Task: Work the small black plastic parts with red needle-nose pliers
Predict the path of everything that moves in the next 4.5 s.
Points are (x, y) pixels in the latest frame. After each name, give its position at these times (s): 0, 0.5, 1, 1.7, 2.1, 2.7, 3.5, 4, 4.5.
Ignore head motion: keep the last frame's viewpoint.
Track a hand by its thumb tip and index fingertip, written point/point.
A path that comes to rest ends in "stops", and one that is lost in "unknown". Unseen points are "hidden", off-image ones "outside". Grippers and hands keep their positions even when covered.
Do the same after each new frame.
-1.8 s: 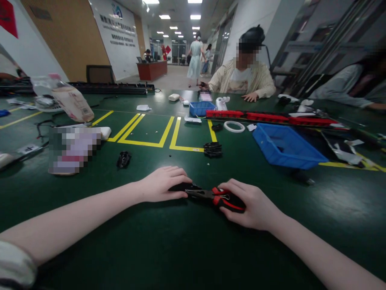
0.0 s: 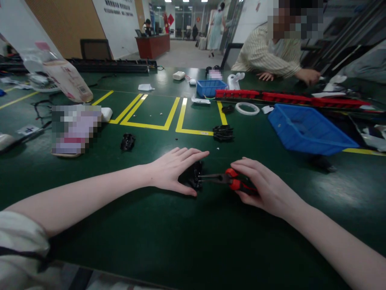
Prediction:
red needle-nose pliers: (230, 180) (236, 182) (222, 153) (220, 148) (219, 149) (217, 151) (214, 158) stops
small black plastic part: (193, 176) (196, 174) (197, 165) (194, 159) (189, 159) (186, 155) (187, 169) stops
left hand: (196, 195)/(209, 153) (204, 185)/(200, 163) (202, 177)/(201, 145) (199, 171)/(199, 140) (198, 170)/(197, 143) (198, 167)/(195, 145) (202, 182)/(189, 168) stops
right hand: (238, 187)/(229, 165) (242, 176)/(232, 170) (221, 153)/(215, 142) (218, 149)/(215, 139) (218, 149)/(214, 134) (216, 151)/(216, 145) (213, 158)/(213, 155) stops

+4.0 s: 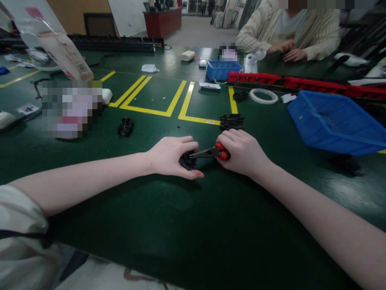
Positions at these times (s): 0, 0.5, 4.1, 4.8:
red needle-nose pliers: (217, 152) (218, 151) (230, 124) (223, 127)
right hand: (218, 151)/(218, 148) (219, 150)/(219, 147) (232, 131)/(241, 115) (209, 153)/(225, 109)

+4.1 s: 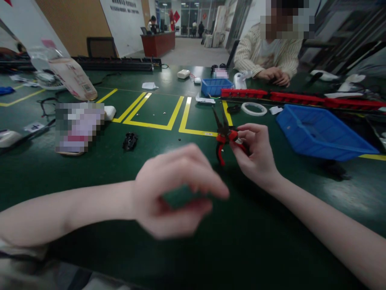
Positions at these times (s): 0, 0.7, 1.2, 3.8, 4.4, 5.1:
red needle-nose pliers: (227, 138) (221, 142) (220, 150) (215, 153) (223, 161) (218, 162)
small black plastic part: hidden hidden hidden (191, 160) (188, 168) (187, 172)
right hand: (229, 144)/(236, 130) (209, 164)/(221, 126) (227, 158)/(224, 138) (218, 158)/(218, 142) (224, 158)/(217, 149) (218, 161)/(215, 156)

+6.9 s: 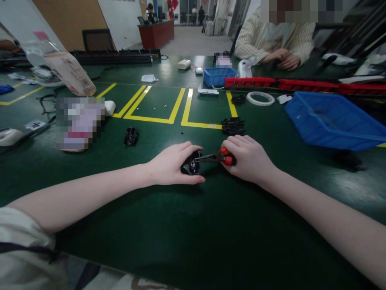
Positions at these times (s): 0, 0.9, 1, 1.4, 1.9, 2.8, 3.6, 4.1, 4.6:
left hand: (204, 180)/(203, 149) (203, 186)/(200, 156) (203, 186)/(200, 156) (204, 187)/(200, 156) (204, 185)/(200, 156) (205, 184)/(199, 157) (205, 182)/(204, 153) stops
right hand: (223, 157)/(224, 153) (216, 166)/(222, 151) (218, 163)/(222, 151) (225, 153)/(222, 154) (224, 152)/(222, 154) (223, 155)/(224, 156) (224, 153)/(225, 157) (225, 150)/(225, 153) (226, 149)/(225, 155)

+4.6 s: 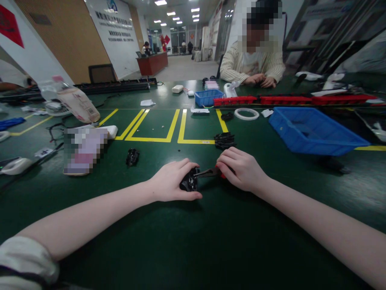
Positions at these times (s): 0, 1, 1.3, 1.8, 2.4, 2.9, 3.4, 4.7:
left hand: (202, 197)/(199, 167) (200, 205)/(204, 175) (201, 206)/(204, 174) (202, 203)/(202, 173) (202, 196)/(199, 171) (201, 194)/(197, 176) (204, 188)/(199, 176) (204, 196)/(200, 158)
right hand: (218, 163)/(219, 168) (217, 167)/(216, 172) (216, 168)/(216, 173) (216, 169)/(216, 173) (217, 165)/(219, 172) (208, 185)/(217, 171) (214, 178)/(219, 174) (214, 176)/(220, 174)

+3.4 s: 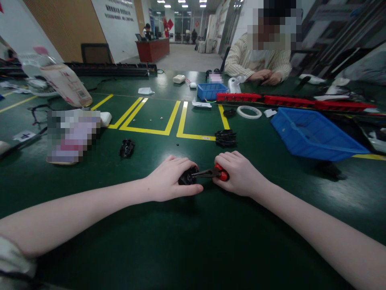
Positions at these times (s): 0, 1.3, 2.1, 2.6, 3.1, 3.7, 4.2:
left hand: (203, 187)/(198, 173) (202, 194)/(201, 154) (203, 192)/(201, 158) (203, 191)/(200, 159) (203, 193)/(202, 155) (204, 191)/(199, 163) (203, 196)/(201, 162)

